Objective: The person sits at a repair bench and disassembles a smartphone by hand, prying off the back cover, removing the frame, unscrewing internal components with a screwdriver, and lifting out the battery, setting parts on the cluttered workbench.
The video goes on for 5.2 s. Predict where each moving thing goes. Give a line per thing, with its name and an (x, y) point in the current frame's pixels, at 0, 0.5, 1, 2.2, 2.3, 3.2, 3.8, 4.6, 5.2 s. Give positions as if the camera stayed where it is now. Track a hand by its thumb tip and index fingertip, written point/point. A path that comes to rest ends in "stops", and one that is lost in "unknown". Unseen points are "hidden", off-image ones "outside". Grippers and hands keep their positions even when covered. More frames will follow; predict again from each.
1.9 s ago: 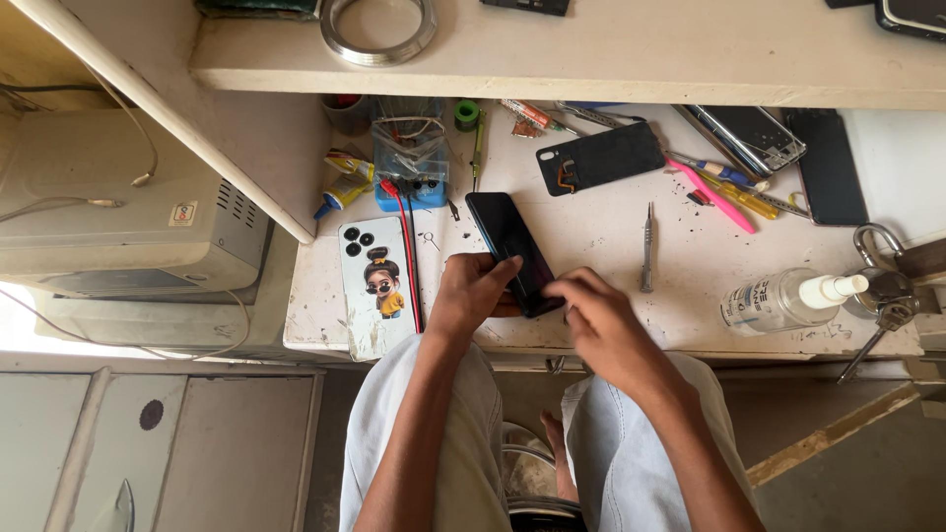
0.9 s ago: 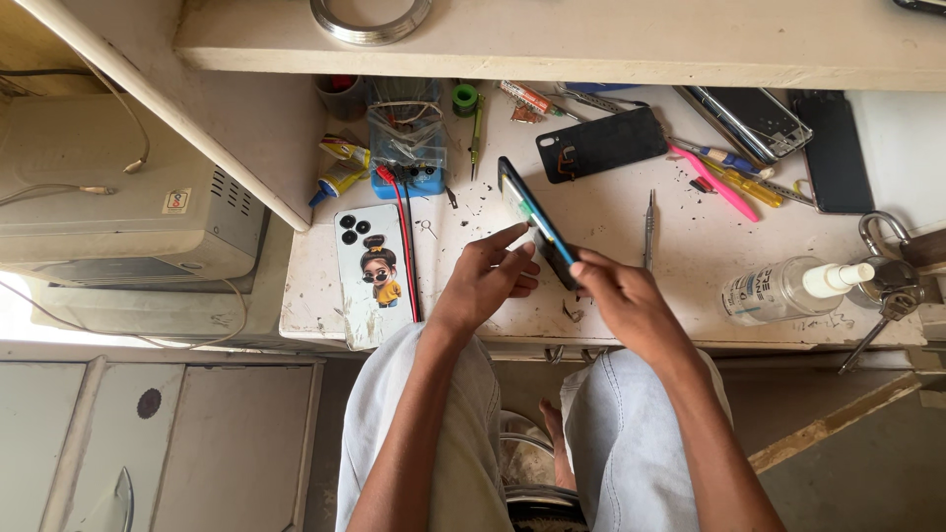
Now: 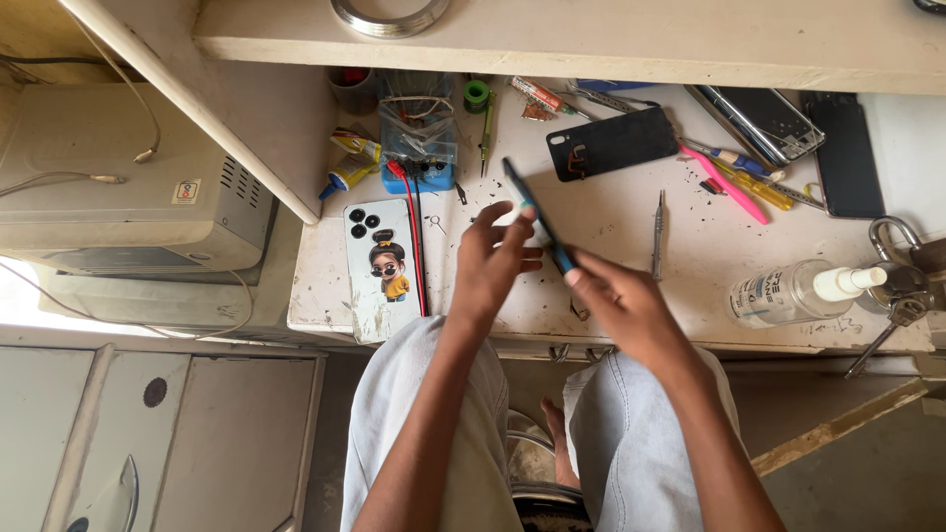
black smartphone body: (538, 217) (537, 234) (561, 218) (544, 232) (547, 230) (552, 227) (552, 230) (540, 235) (542, 237)
left hand: (527, 214)/(512, 206) (529, 234)/(514, 208) (556, 219)/(560, 237) (559, 231)/(514, 182) (552, 228)/(512, 183) (523, 211)/(491, 164) (503, 201)/(502, 160) (504, 199)/(489, 172) (538, 230)/(507, 188)
right hand: (573, 279)/(567, 252) (544, 302)/(576, 227) (567, 289)/(579, 229) (566, 277)/(554, 237) (572, 267)/(550, 237) (612, 235)/(540, 242) (618, 235)/(543, 242) (605, 236)/(527, 248) (603, 239)/(535, 246)

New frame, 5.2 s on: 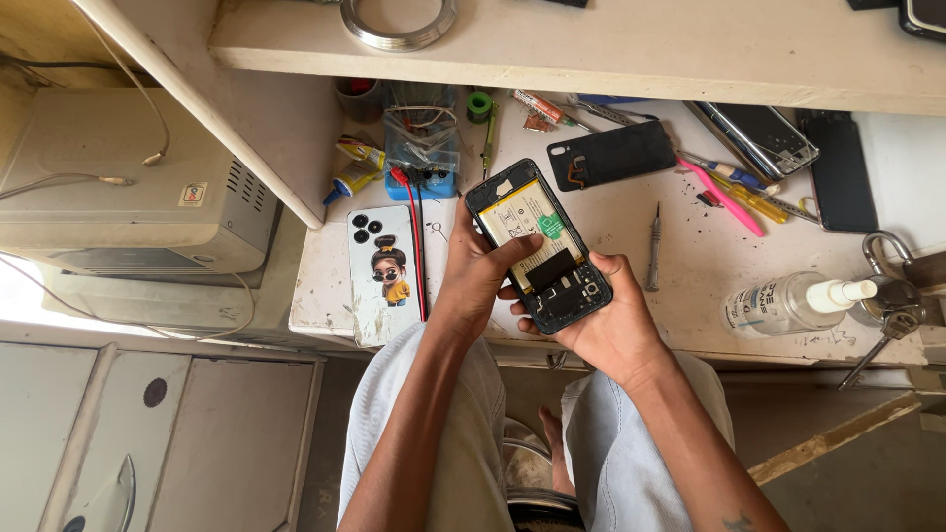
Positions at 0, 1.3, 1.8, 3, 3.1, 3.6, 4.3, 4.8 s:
black smartphone body: (538, 247) (538, 286) (560, 246) (530, 312) (539, 313) (540, 313) (523, 318) (526, 304)
white and yellow phone battery: (531, 235) (541, 272) hidden hidden hidden hidden hidden hidden
left hand: (534, 240)/(505, 199) (529, 210)/(531, 225) (521, 227)/(548, 214) (547, 229)/(573, 266) (562, 231)/(582, 278) (560, 234)/(570, 247) (539, 231)/(552, 255) (539, 234)/(548, 258)
right hand: (597, 250)/(532, 256) (558, 275)/(531, 267) (560, 288)/(585, 215) (622, 268)/(595, 262) (623, 263)/(593, 267) (602, 264)/(594, 265) (524, 299)/(533, 291) (495, 336)/(518, 331)

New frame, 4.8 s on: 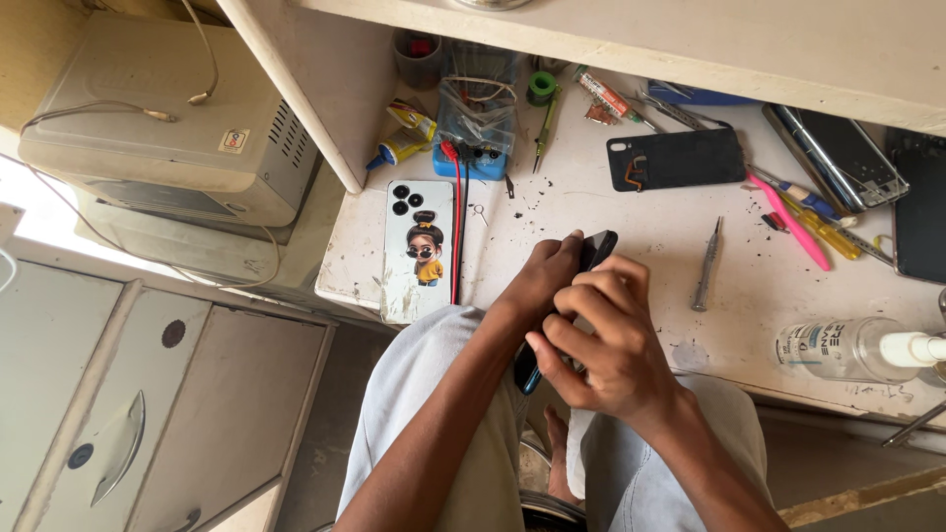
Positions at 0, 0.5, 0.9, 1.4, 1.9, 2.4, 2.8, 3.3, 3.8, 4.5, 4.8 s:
black smartphone body: (562, 307) (566, 289) (577, 289) (580, 286) (588, 258) (587, 285) (586, 304) (628, 261) (588, 319) (582, 346) (588, 298)
left hand: (583, 234)/(587, 261) (567, 237)/(574, 264) (581, 243)/(590, 273) (602, 270)/(606, 285) (603, 268)/(605, 256) (593, 259)/(598, 279) (615, 257)/(606, 292) (629, 231)/(595, 274) (621, 246)/(633, 275) (655, 261)/(649, 275) (621, 229)/(629, 236)
right hand: (531, 339)/(555, 338) (494, 400)/(528, 390) (490, 370)/(523, 387) (479, 368)/(518, 386) (518, 350)/(545, 336) (489, 380)/(528, 370) (479, 389)/(511, 397) (542, 301)/(568, 324) (617, 245)/(613, 280) (604, 257)/(603, 291) (620, 264)/(615, 270)

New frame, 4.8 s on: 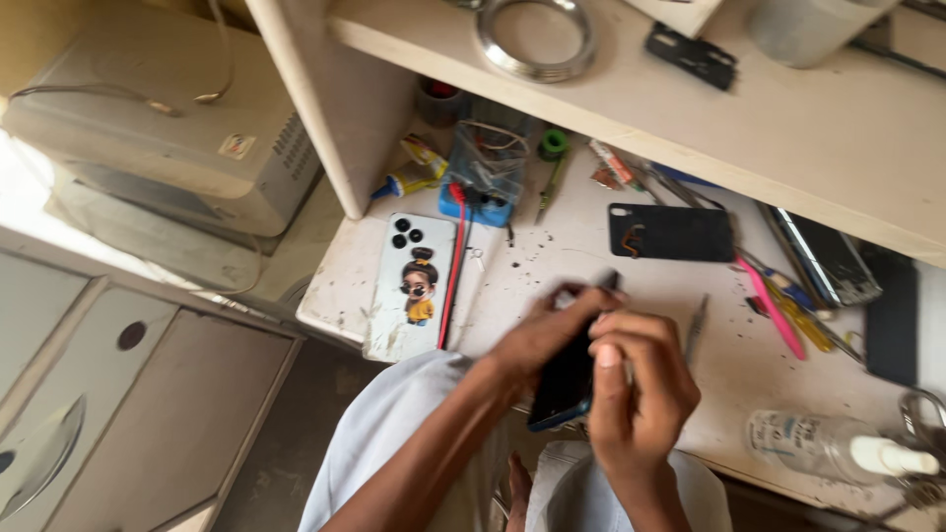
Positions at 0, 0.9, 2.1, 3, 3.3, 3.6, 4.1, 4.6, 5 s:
black smartphone body: (571, 362) (574, 346) (605, 373) (611, 416) (615, 418) (626, 418) (619, 368) (602, 357) (604, 345)
left hand: (610, 295)/(615, 302) (624, 320)/(596, 254) (639, 410)/(627, 298) (614, 450)/(658, 366) (611, 453)/(658, 372) (615, 455)/(666, 355) (622, 408)/(651, 311) (613, 399)/(649, 306) (613, 387)/(634, 286)
right hand: (609, 338)/(603, 341) (609, 383)/(595, 352) (678, 378)/(663, 353) (660, 428)/(655, 395) (661, 421)/(656, 405) (662, 409)/(658, 389) (646, 340)/(637, 332) (641, 319)/(628, 317) (650, 330)/(621, 307)

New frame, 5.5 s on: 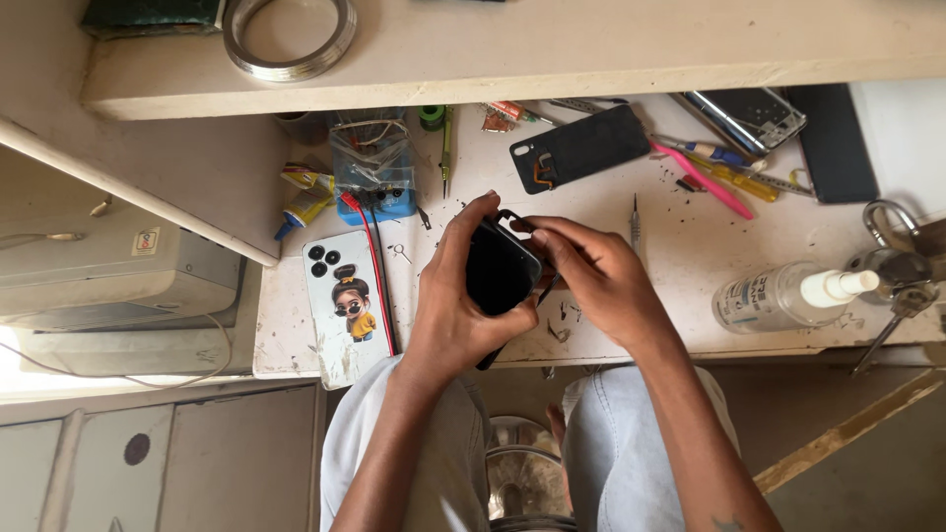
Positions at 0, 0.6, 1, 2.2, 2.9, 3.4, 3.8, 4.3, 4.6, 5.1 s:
black smartphone body: (498, 281) (487, 279) (452, 273) (440, 271) (402, 283) (420, 287) (436, 290) (448, 280) (466, 266) (516, 272)
black phone rim frame: (520, 236) (507, 240) (465, 260) (454, 256) (501, 226) (566, 211) (600, 184) (579, 153) stops
left hand: (527, 301)/(489, 199) (524, 288)/(474, 193) (464, 244)/(402, 185) (448, 245)/(380, 189) (346, 243)/(365, 194) (360, 249)/(376, 194) (380, 247)/(395, 196) (389, 230)/(414, 192) (396, 211)/(415, 179) (470, 212)/(485, 192)
right hand: (546, 239)/(520, 227) (528, 232)/(508, 229) (512, 286)/(501, 267) (498, 332)/(492, 297) (547, 293)/(531, 269) (590, 261)/(580, 251) (595, 233)/(597, 228) (562, 193)/(560, 195) (571, 213)/(563, 219) (548, 287)/(548, 272)

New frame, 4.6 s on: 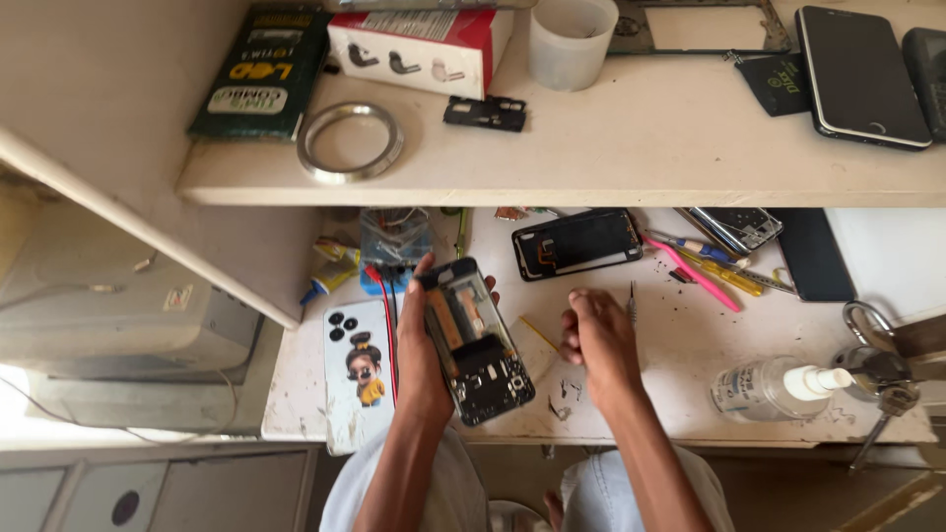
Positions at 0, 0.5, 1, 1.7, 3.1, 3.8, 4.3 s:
black smartphone body: (475, 340) (520, 348) (543, 332) (533, 321) (436, 304) (421, 300) (384, 305)
white and yellow phone battery: (531, 349) (531, 349) (531, 349) (531, 349) (607, 305) (577, 339) (580, 338)
left hand: (415, 287)/(433, 258) (481, 291)/(495, 273) (516, 314)/(515, 275) (504, 309)/(501, 271) (394, 300)/(378, 281) (383, 302)/(375, 274) (361, 311)/(364, 296)
right hand: (573, 296)/(566, 301) (550, 365)/(551, 349) (566, 339)/(577, 328) (547, 365)/(559, 356) (666, 305)/(611, 289) (590, 344)/(599, 322) (526, 415)/(536, 401)

